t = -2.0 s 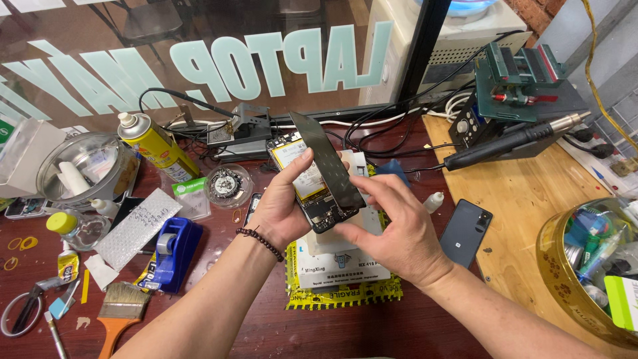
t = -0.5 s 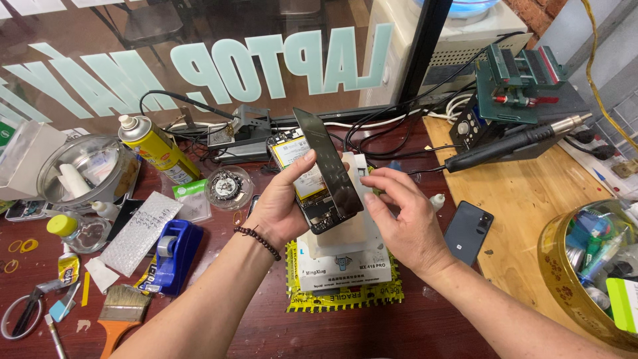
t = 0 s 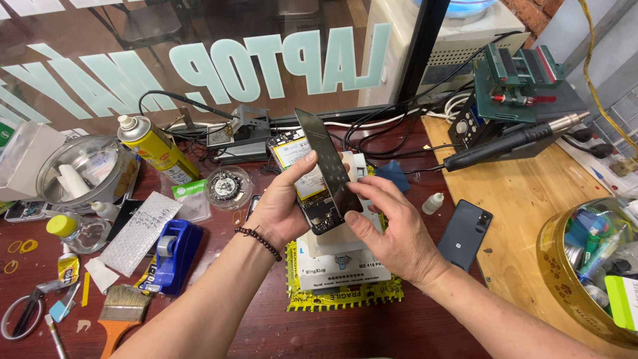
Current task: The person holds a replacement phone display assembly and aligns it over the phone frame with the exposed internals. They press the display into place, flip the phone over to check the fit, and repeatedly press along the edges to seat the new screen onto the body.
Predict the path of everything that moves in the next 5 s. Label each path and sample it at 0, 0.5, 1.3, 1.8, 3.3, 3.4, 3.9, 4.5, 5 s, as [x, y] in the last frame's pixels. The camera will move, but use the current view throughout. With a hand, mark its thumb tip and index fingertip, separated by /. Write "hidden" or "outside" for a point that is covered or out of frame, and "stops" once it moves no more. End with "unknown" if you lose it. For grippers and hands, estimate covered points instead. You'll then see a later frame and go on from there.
right hand: [348, 216]/[353, 183] [350, 209]/[353, 178] [344, 190]/[348, 154] [335, 234]/[349, 188] [339, 221]/[350, 178] [342, 218]/[351, 175] [356, 208]/[360, 174] [357, 215]/[357, 194] [355, 221]/[354, 191]

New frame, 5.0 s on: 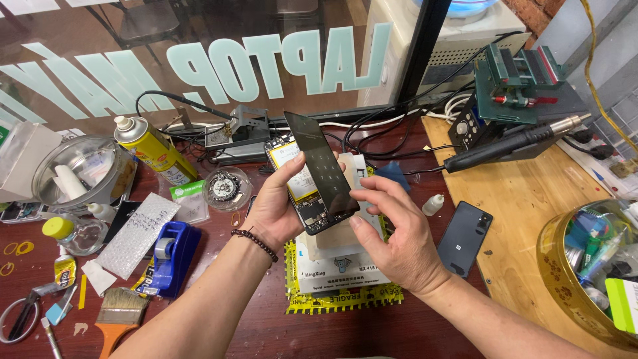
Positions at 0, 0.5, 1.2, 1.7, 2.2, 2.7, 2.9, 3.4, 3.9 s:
right hand: [355, 223]/[354, 193] [345, 215]/[352, 172] [348, 228]/[350, 198] [347, 227]/[352, 197] [347, 218]/[349, 197] [347, 221]/[358, 183] [358, 208]/[365, 177] [344, 192]/[343, 156] [321, 201]/[329, 154]

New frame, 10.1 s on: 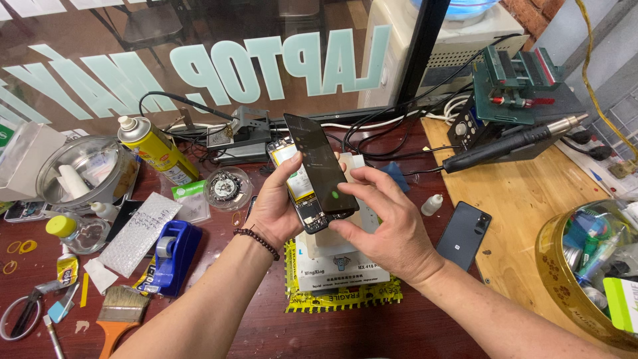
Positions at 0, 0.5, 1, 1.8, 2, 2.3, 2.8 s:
left hand: [299, 152]/[330, 147] [301, 155]/[329, 152] stops
right hand: [334, 228]/[342, 186] [338, 207]/[344, 166] [327, 213]/[332, 162] [328, 204]/[340, 156] [329, 209]/[338, 161] [324, 215]/[334, 167] [334, 207]/[346, 162]

